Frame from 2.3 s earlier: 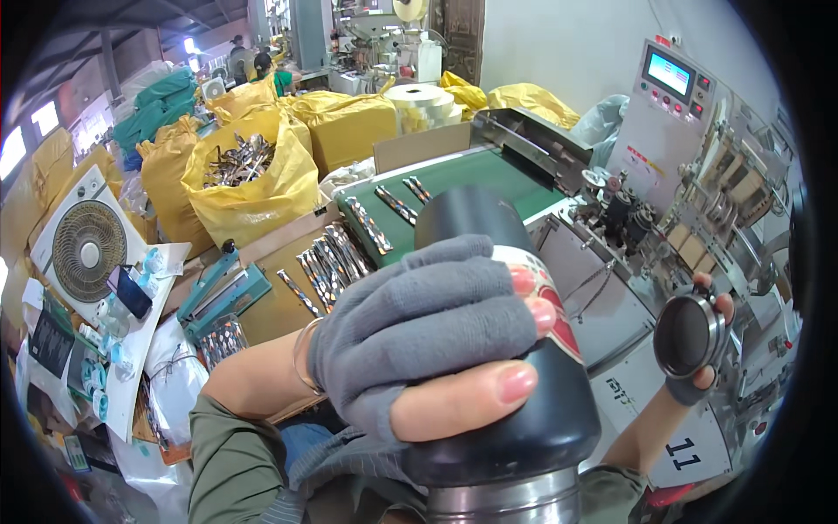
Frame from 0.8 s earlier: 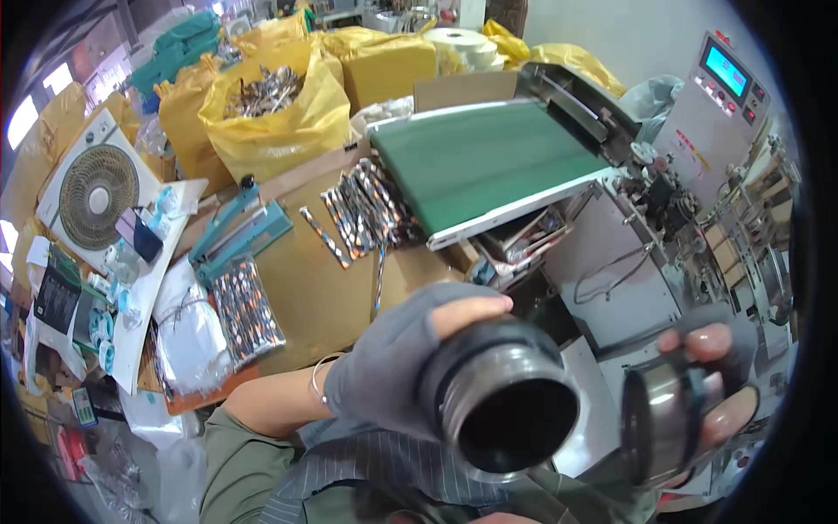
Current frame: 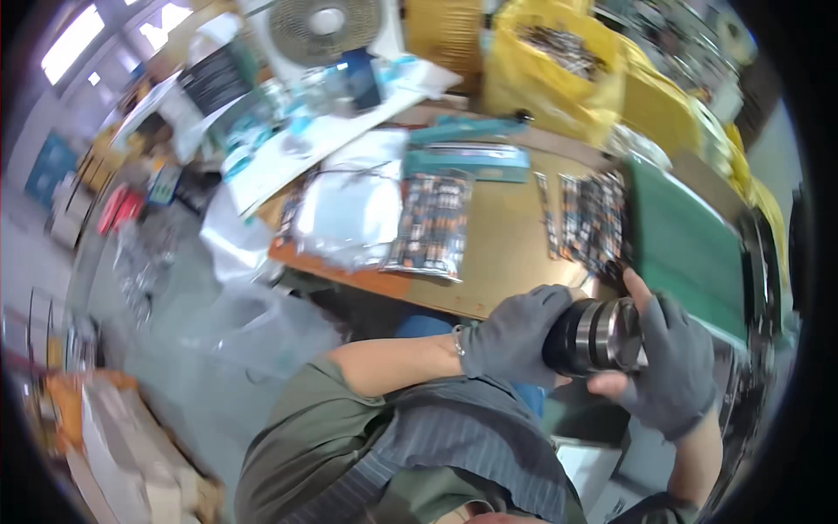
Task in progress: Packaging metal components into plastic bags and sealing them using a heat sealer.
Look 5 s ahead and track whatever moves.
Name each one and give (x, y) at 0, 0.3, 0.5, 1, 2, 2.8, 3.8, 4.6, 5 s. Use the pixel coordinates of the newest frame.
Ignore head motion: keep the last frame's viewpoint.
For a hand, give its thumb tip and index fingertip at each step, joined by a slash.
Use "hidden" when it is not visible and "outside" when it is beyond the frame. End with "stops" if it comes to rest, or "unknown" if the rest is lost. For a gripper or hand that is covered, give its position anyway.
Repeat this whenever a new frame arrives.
black thermos with red label: (567, 338) (438, 238) (289, 156) (231, 150) stops
round steel thermos lid: (619, 335) (460, 200) (279, 114) (208, 127) (213, 119) stops
bundle of patterned stick packets: (592, 220) (592, 220) (592, 220) (592, 220) (592, 220) (558, 211) (474, 309) (463, 312) (474, 313)
left hand: (563, 371)/(583, 298) (462, 271)/(435, 198) (318, 163)/(298, 149) (236, 134)/(201, 138) (277, 169)/(268, 169) (552, 171)/(554, 195) (337, 219)/(338, 217) (279, 235)/(283, 242) (292, 216)/(289, 218)
right hand: (589, 378)/(633, 305) (489, 248)/(515, 157) (545, 224)/(566, 195) (584, 271)/(591, 271) (577, 243)/(586, 221) (564, 194)/(570, 215) (481, 243)/(472, 245) (471, 239)/(462, 240) (486, 243)/(478, 243)

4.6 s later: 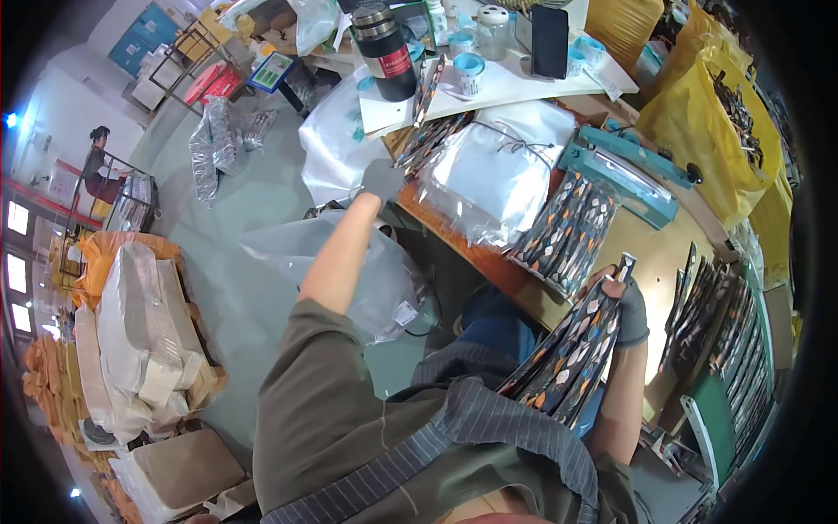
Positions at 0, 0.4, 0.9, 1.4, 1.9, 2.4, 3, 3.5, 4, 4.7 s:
bundle of patterned stick packets: (572, 351) (581, 357) (576, 357) (576, 362) (581, 374) (579, 344) (581, 373) (580, 343) (619, 342) (706, 332)
clear plastic bag: hidden hidden hidden hidden (491, 172) (505, 182) (559, 251) (577, 298) (666, 325) (702, 324)
few patterned stick packets: hidden (447, 134) (434, 142) (488, 197) hidden hidden hidden hidden hidden hidden
left hand: (403, 171)/(403, 179) (424, 157)/(419, 157) (403, 167)/(399, 154) (447, 223)/(449, 229) (454, 206)/(445, 217) (508, 179)/(502, 179) (561, 182)/(559, 194) (585, 336)/(567, 331) (659, 285)/(658, 276) (692, 256)/(690, 246)
right hand: (613, 285)/(601, 278) (623, 296)/(613, 289) (620, 291)/(610, 286) (609, 292)/(598, 256) (633, 308)/(618, 300) (612, 283)/(602, 258) (629, 299)/(625, 257) (613, 292)/(598, 282) (702, 333)/(707, 325) (730, 316)/(729, 314)

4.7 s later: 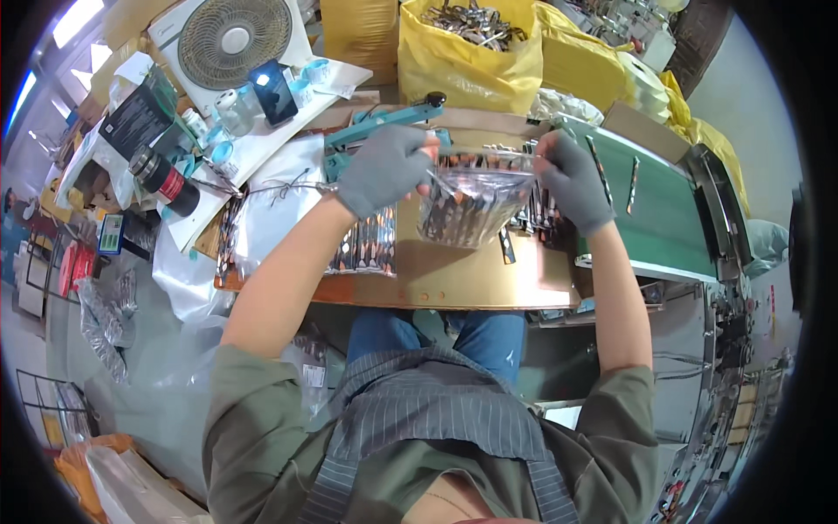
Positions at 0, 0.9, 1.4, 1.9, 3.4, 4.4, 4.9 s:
teal heat sealer lever: (382, 122) (378, 118) (372, 136) (376, 120) stops
bundle of patterned stick packets: (471, 199) (410, 214) (397, 204) (384, 211) (348, 211) stops
clear plastic bag: (474, 196) (409, 206) (396, 197) (384, 206) (348, 211) stops
bundle of patterned stick packets: (537, 210) (537, 210) (537, 210) (537, 210) (445, 305) (442, 333) (432, 323)
clear plastic bag: hidden hidden hidden hidden (266, 221) (395, 236) (433, 309)
left hand: (433, 158)/(437, 151) (402, 180)/(397, 178) (387, 173)/(382, 177) (369, 179)/(363, 182) (428, 287)/(433, 276) (377, 175)/(376, 189) (420, 350)/(406, 352)
right hand: (540, 165)/(538, 164) (419, 82)/(435, 83) (430, 115)/(437, 120) (465, 143)/(497, 126) (425, 239)/(408, 234) (440, 247)/(426, 237) (444, 343)/(426, 333)

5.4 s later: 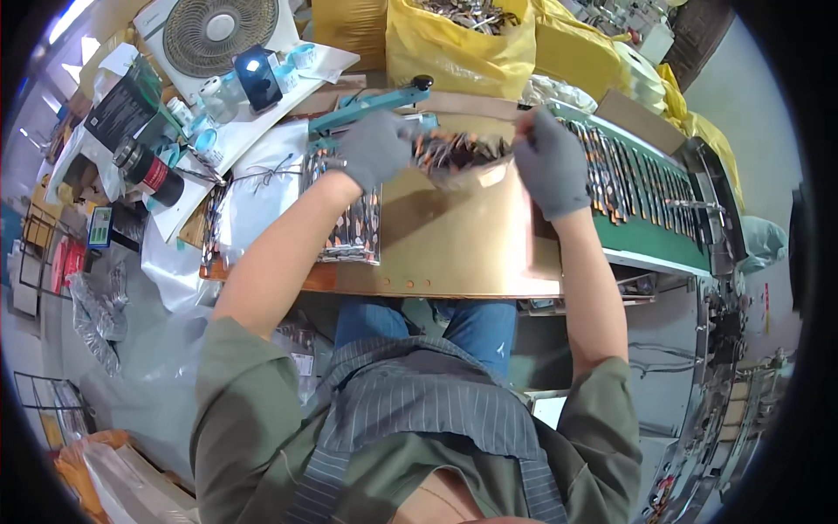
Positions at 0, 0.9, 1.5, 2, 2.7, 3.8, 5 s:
teal heat sealer lever: (368, 107) (368, 107) (396, 115) (395, 110) (405, 101) stops
bundle of patterned stick packets: (458, 155) (429, 195) (411, 187) (390, 197) (416, 197) stops
clear plastic bag: (461, 160) (428, 190) (411, 183) (390, 197) (416, 197) stops
loose patterned stick wrappers: hidden hidden hidden (683, 182) (695, 180) (492, 186) (529, 213)
left hand: (408, 136)/(404, 139) (446, 179)/(432, 172) (404, 152)/(403, 156) (380, 155)/(375, 159) (404, 163)/(400, 161) (449, 238)/(452, 258) (468, 251)/(464, 269)
right hand: (522, 138)/(527, 133) (453, 119)/(469, 122) (455, 97)/(463, 99) (433, 96)/(441, 98) (673, 196)/(671, 189) (514, 164)/(496, 186) (588, 149)/(576, 161)

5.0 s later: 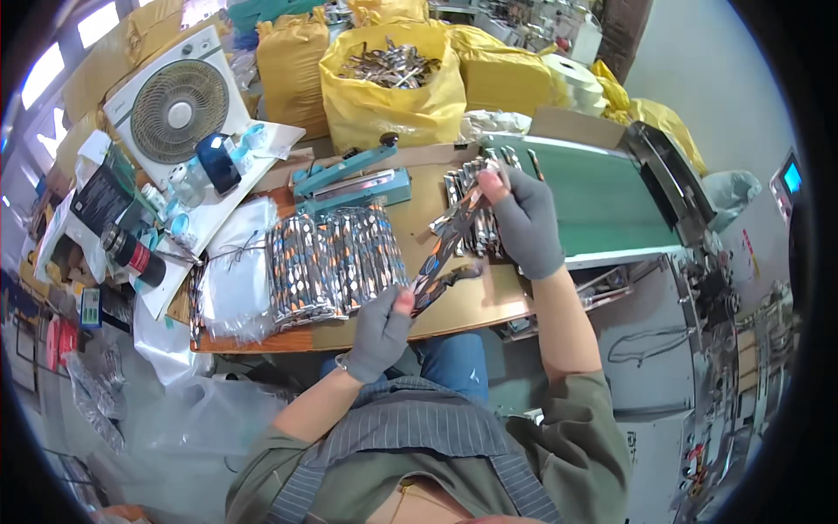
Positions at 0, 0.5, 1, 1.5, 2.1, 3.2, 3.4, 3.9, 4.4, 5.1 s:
bundle of patterned stick packets: (474, 210) (474, 210) (474, 210) (474, 210) (474, 210) (474, 210) (474, 210) (466, 232) (452, 229) (450, 173)
loose patterned stick wrappers: (445, 249) (515, 289) (391, 328) hidden hidden hidden hidden hidden hidden hidden
pale wooden chopsticks: (482, 183) (561, 242) hidden hidden hidden hidden hidden hidden hidden hidden
few patterned stick packets: hidden hidden hidden hidden (199, 291) (245, 285) (390, 218) (445, 236) (432, 241) hidden
left hand: (406, 293)/(410, 310) (475, 302)/(473, 331) (388, 303)/(391, 304) (380, 29)/(385, 49) (249, 291)/(252, 292) (246, 345)/(259, 350) (377, 270)/(383, 274) (221, 318)/(216, 318) (359, 237)/(345, 226) (459, 242)/(437, 194)
right hand: (488, 179)/(483, 192) (571, 230)/(551, 229) (701, 325)/(704, 320) (686, 362)/(702, 366) (469, 196)/(494, 166) (471, 199)/(500, 210) (472, 207)/(500, 214) (471, 213)/(500, 212) (449, 202)/(477, 200) (458, 228)/(463, 191)

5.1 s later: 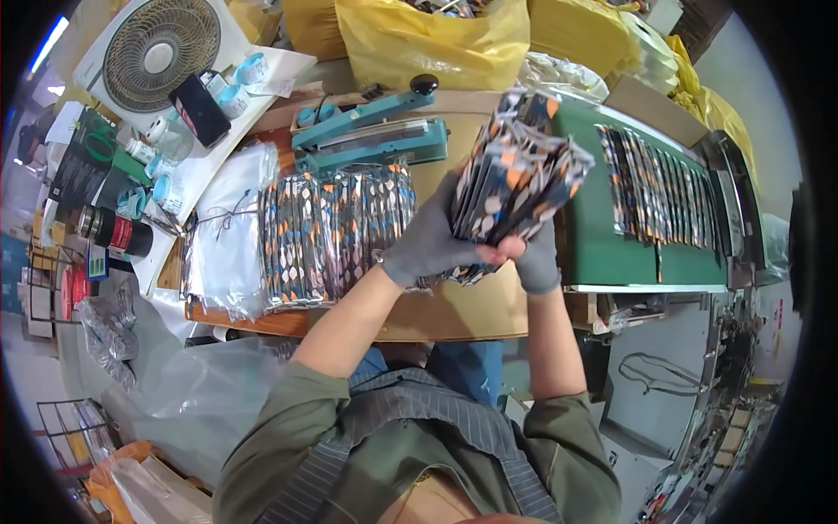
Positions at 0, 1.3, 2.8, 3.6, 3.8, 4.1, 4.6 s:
bundle of patterned stick packets: (511, 183) (321, 402) (476, 368) (369, 269) (374, 228) (359, 202) (374, 206)
clear plastic bag: (233, 229) (231, 296) (502, 278) (399, 252) (393, 226) (376, 209) (382, 209)
left hand: (499, 259)/(480, 173) (234, 270)/(250, 274) (447, 243)/(439, 245) (410, 247)/(404, 224) (394, 207)/(393, 196) (376, 182)/(367, 190) (377, 192)/(348, 192)
right hand: (502, 241)/(517, 175) (339, 290)/(328, 263) (590, 250)/(581, 248) (434, 136)/(449, 137) (414, 73)/(433, 73) (424, 95)/(436, 98) (418, 105)/(442, 97)

